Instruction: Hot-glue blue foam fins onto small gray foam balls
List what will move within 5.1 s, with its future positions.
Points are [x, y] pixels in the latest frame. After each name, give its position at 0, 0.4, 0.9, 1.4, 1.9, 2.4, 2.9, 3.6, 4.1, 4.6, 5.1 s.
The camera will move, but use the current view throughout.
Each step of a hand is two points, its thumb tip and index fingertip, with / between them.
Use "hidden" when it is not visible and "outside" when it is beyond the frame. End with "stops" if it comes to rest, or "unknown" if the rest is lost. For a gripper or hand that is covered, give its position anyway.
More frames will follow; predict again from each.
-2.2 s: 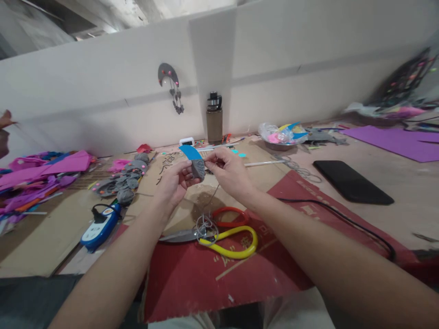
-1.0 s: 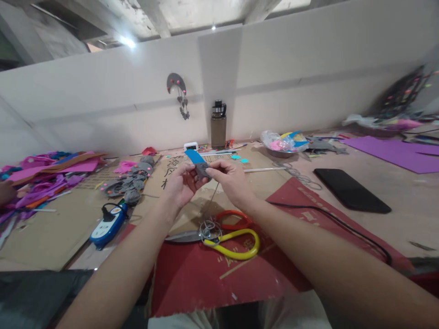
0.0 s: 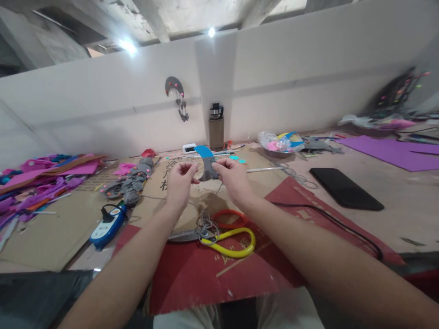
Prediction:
blue and gray foam crescent: [207, 162] [203, 171] [200, 160] [187, 157] [187, 158] [185, 162] [188, 164] [190, 164] [189, 162] [187, 161] [186, 159]
blue hot glue gun: hidden hidden [234, 175] [234, 175] [227, 172] [217, 154] [212, 159] [212, 161] [214, 158] [215, 157] [217, 156]
left hand: [200, 164]/[195, 167] [208, 167]/[203, 166] [199, 164]/[199, 166] [186, 161]/[186, 161] [184, 160]/[184, 160] [183, 164]/[182, 165] [187, 164]/[185, 167] [189, 164]/[186, 168] [188, 163]/[185, 167] [186, 162]/[184, 165] [184, 161]/[183, 163]
right hand: [213, 164]/[212, 166] [207, 171]/[203, 170] [206, 177]/[194, 167] [212, 170]/[209, 169] [230, 180]/[232, 179] [214, 168]/[214, 160] [212, 173]/[210, 162] [212, 174]/[210, 162] [213, 172]/[212, 162] [214, 170]/[212, 159] [216, 169]/[216, 159]

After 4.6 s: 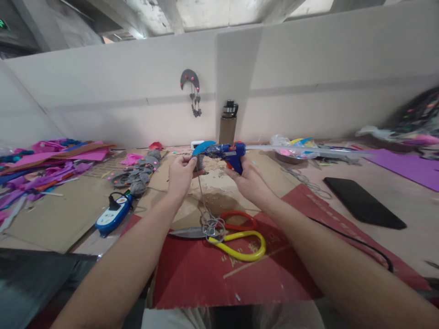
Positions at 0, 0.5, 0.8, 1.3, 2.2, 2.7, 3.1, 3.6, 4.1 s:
blue and gray foam crescent: [200, 155] [199, 153] [197, 151] [204, 150] [212, 155] [212, 155] [210, 155] [214, 157] [217, 157]
blue hot glue gun: [231, 154] [233, 152] [234, 151] [231, 177] [226, 175] stops
gray string: [213, 225] [214, 225] [213, 223] [212, 223] [221, 220] [220, 221] [220, 221] [224, 218] [223, 217]
left hand: [198, 156]/[196, 159] [196, 154]/[194, 157] [194, 153]/[191, 155] [200, 156]/[199, 157] [208, 157]/[205, 160] [208, 155]/[205, 159] [205, 155]/[201, 158] [208, 157]/[203, 159] [208, 157]/[206, 158]
right hand: [227, 168]/[225, 156] [229, 166]/[229, 156] [231, 165]/[231, 156] [230, 172]/[235, 174] [220, 162]/[220, 165] [217, 165]/[218, 169] [215, 167]/[215, 171] [225, 156]/[225, 160] [224, 158]/[222, 159]

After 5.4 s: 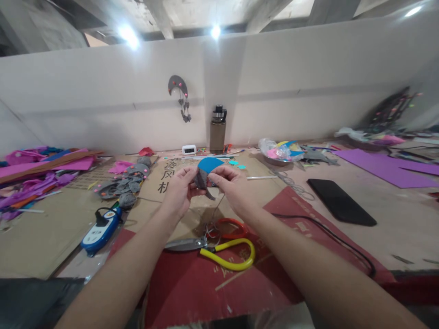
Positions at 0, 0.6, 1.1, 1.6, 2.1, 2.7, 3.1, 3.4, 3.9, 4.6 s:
blue and gray foam crescent: [206, 172] [200, 169] [201, 170] [206, 171] [205, 173] [194, 168] [188, 165] [174, 163] [162, 164] [184, 162]
blue hot glue gun: [215, 190] [215, 190] [215, 190] [215, 190] [215, 190] [215, 190] [215, 190] [215, 190] [215, 190] [223, 183]
gray string: [214, 227] [214, 230] [216, 228] [217, 227] [218, 226] [217, 225] [215, 225] [212, 230] [207, 249] [205, 245]
left hand: [200, 167]/[199, 171] [207, 178]/[206, 176] [207, 174]/[205, 176] [206, 172]/[203, 176] [205, 175]/[200, 176] [193, 169]/[191, 170] [186, 167]/[183, 168] [172, 164]/[172, 164] [161, 166]/[161, 165] [185, 164]/[183, 166]
right hand: [210, 175]/[211, 178] [208, 176]/[202, 176] [213, 174]/[214, 166] [216, 171]/[211, 175] [213, 174]/[211, 179] [208, 180]/[205, 176] [203, 193]/[195, 197] [196, 209]/[188, 214] [245, 276]/[235, 277] [226, 192]/[229, 192]

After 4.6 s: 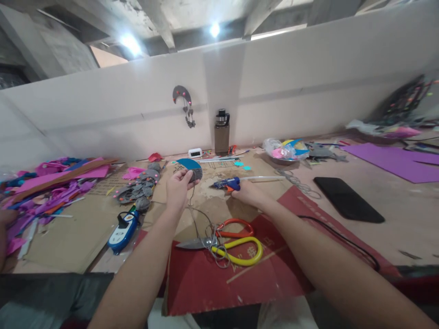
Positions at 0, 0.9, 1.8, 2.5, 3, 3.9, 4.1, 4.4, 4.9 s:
blue hot glue gun: [230, 185] [222, 175] [221, 177] [223, 175] [225, 174] [224, 176] [225, 174] [226, 174] [232, 173]
right hand: [233, 193]/[236, 193] [220, 186]/[217, 184] [220, 187]/[220, 187] [222, 185]/[220, 184] [223, 184]/[220, 181] [220, 185]/[217, 180] [223, 183]/[223, 184] [222, 184]/[224, 184] [227, 182]/[229, 185]

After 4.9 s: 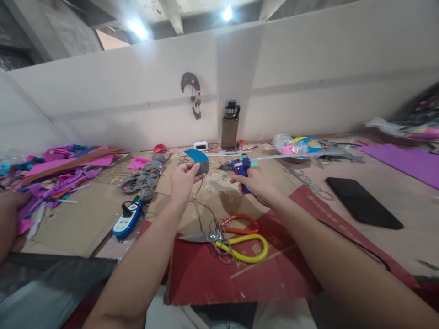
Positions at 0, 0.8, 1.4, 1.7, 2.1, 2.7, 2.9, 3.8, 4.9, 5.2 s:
blue and gray foam crescent: [200, 160] [202, 160] [204, 162] [205, 163] [206, 164] stops
blue hot glue gun: [239, 167] [253, 177] stops

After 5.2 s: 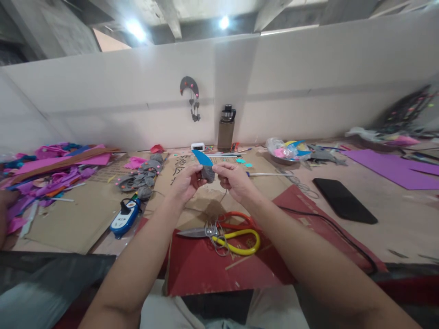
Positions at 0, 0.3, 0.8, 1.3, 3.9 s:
blue and gray foam crescent: [206, 165] [208, 165] [210, 166] [206, 160] [191, 154]
blue hot glue gun: [248, 174] [248, 174] [248, 174] [248, 174] [230, 164]
left hand: [202, 167]/[202, 166] [205, 166]/[203, 166] [216, 171]/[207, 167] [213, 171]/[203, 163] [199, 164]/[189, 157]
right hand: [213, 168]/[215, 171] [216, 166]/[219, 169] [213, 168]/[211, 171] [216, 166]/[214, 170] [224, 175]/[223, 170]

